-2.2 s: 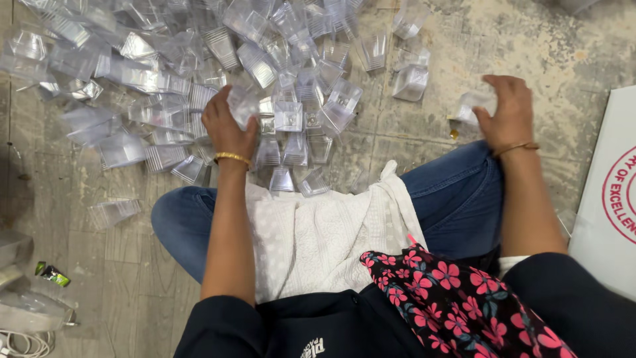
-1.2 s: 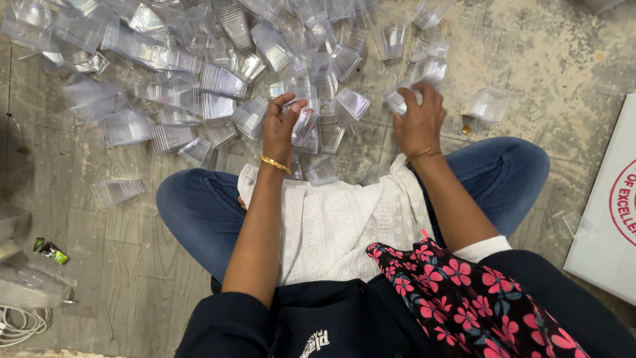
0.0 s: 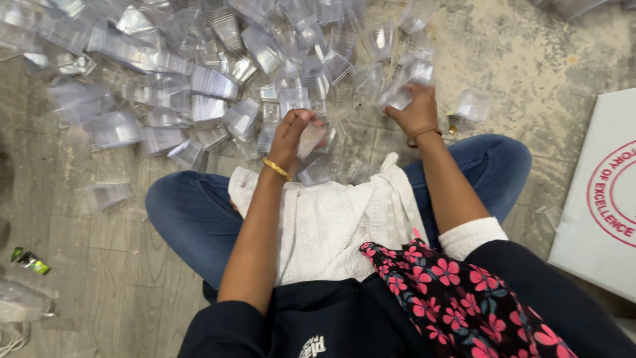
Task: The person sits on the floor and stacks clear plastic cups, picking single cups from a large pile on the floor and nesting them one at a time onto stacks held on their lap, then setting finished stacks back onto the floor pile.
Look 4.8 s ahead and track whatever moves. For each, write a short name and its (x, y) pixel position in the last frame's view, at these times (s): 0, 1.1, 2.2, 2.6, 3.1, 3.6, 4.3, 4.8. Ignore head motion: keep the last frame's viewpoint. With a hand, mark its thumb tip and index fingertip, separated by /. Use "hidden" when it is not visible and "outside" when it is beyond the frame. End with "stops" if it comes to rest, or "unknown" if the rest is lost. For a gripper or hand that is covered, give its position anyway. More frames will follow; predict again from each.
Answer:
stack of clear plastic cups: (312, 139) (301, 142) (308, 148) (287, 138) (289, 139) (297, 155) (285, 133) (302, 142)
clear square plastic cup: (369, 79) (369, 79) (369, 79) (321, 70) hidden hidden hidden hidden
clear square plastic cup: hidden hidden hidden hidden hidden hidden (306, 61) (374, 121)
left hand: (306, 114)/(313, 114) (292, 119)/(296, 116) (312, 125)/(318, 122) (287, 113)/(287, 102) (290, 128)/(292, 106) (297, 141)/(302, 120) (273, 120)/(281, 102) (294, 123)/(302, 107)
right hand: (382, 106)/(402, 88) (384, 101)/(378, 101) (328, 119)/(321, 113) (330, 63)/(322, 53) (354, 74)/(353, 66) (344, 123)/(341, 116) (309, 88)/(299, 77) (382, 104)/(381, 102)

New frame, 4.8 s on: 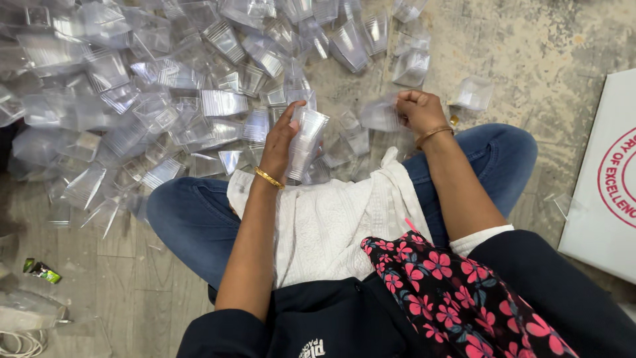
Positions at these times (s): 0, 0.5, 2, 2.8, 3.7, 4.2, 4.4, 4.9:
stack of clear plastic cups: (305, 142) (317, 143) (355, 171) (383, 199) (397, 200) (396, 198) (420, 186) (633, 69)
clear square plastic cup: (383, 114) (405, 104) hidden hidden hidden hidden hidden hidden
left hand: (295, 122)/(303, 104) (317, 123)/(324, 106) (359, 135)/(368, 134) (408, 168)/(415, 168) (433, 182)/(426, 184) (421, 174)/(418, 165) (450, 158)/(451, 151) outside
right hand: (391, 95)/(390, 94) (409, 97)/(404, 94) (433, 92)/(430, 91) (451, 153)/(444, 147) (472, 182)/(461, 174) (470, 188)/(471, 170) (488, 202)/(502, 184) outside

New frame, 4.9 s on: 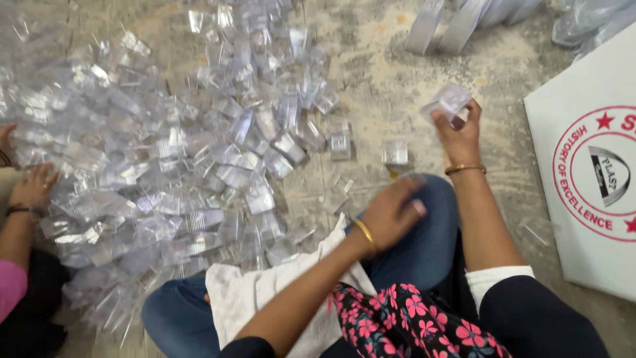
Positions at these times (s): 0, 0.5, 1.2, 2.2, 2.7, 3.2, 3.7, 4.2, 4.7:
stack of clear plastic cups: (447, 104) (472, 56) stops
stack of clear plastic cups: hidden hidden hidden hidden hidden hidden (181, 269) (196, 274) (160, 285)
left hand: (423, 209)/(421, 181) (446, 196)/(449, 163) (340, 236)/(351, 208) (193, 272)/(180, 256) (195, 287)/(183, 270) (251, 297)/(246, 285) (165, 265)/(169, 250) (190, 256)/(200, 240) (139, 264)/(154, 259)
right hand: (429, 111)/(457, 90) (457, 62)/(498, 57) (375, 175)/(367, 147) (499, 340)/(541, 334) unknown

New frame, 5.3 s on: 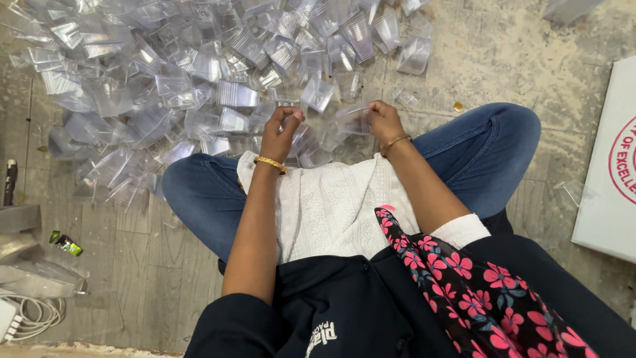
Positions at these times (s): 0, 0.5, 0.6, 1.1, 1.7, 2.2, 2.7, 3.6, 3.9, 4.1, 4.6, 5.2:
stack of clear plastic cups: (301, 137) (292, 126) (292, 124) (295, 130) (292, 128) (293, 121) (279, 114) (362, 149) (383, 133) (399, 122) stops
clear square plastic cup: (354, 119) (350, 104) (350, 102) (352, 106) (348, 102) hidden hidden hidden hidden hidden hidden hidden
clear square plastic cup: (317, 94) (317, 94) (317, 94) (317, 94) (317, 94) (317, 94) (330, 100) hidden hidden hidden hidden hidden
left hand: (302, 108)/(304, 108) (295, 96)/(296, 100) (295, 95)/(294, 99) (297, 102)/(297, 106) (295, 97)/(298, 105) (286, 92)/(297, 87) (266, 84)/(276, 81) (368, 133)/(371, 111) (381, 108)/(385, 104) (389, 90)/(395, 95) (390, 88)/(397, 93) (399, 85)/(401, 94)
right hand: (360, 102)/(354, 101) (357, 83)/(353, 82) (358, 81)/(353, 80) (359, 87)/(352, 85) (353, 90)/(347, 87) (307, 95)/(312, 77) (323, 111)/(332, 80) (382, 137)/(378, 137) (431, 74)/(428, 75) (483, 17)/(484, 9) outside (474, 3)/outside

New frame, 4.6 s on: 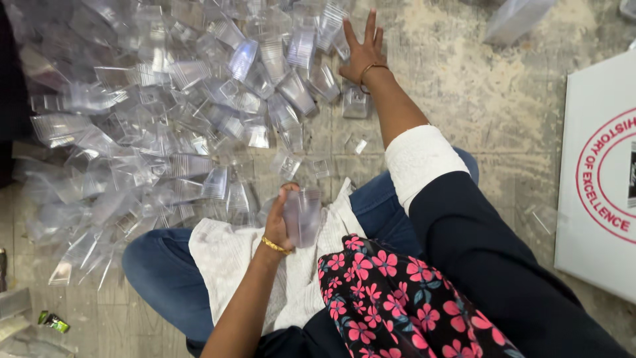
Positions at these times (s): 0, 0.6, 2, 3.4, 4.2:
stack of clear plastic cups: (303, 216) (302, 222) (313, 214) (321, 206) (324, 210)
clear square plastic cup: (344, 42) (343, 101) hidden hidden hidden
clear square plastic cup: hidden hidden hidden (380, 145) (381, 179)
left hand: (282, 191)/(296, 191) (287, 191)/(296, 194) (298, 188)/(312, 181) (302, 178)/(317, 173) (306, 182)/(323, 174)
right hand: (336, 69)/(338, 5) (341, 107)/(362, 70) (361, 91)/(343, 78) (389, 105)/(390, 102) (373, 161)/(383, 155)

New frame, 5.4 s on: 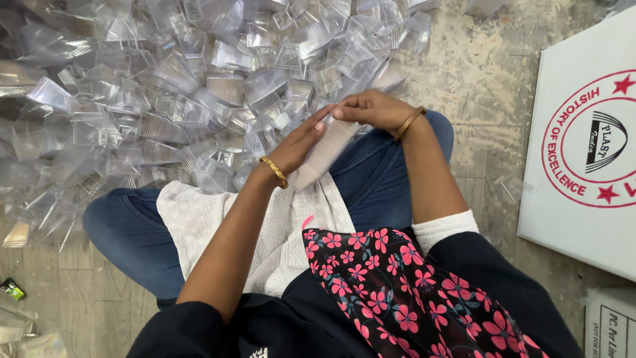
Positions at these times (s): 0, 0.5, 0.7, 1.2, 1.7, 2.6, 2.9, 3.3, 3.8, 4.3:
stack of clear plastic cups: (324, 151) (312, 134) (317, 132) (480, 71) (461, 34) stops
left hand: (318, 122)/(329, 106) (295, 104)/(317, 105) (297, 102)/(314, 96) (295, 139)/(295, 107) (299, 142)/(304, 109) (286, 157)/(292, 126) stops
right hand: (341, 109)/(338, 110) (349, 130)/(330, 96) (327, 159)/(318, 109) (465, 63)/(491, 67) (407, 40)/(417, 44) (338, 100)/(365, 58) stops

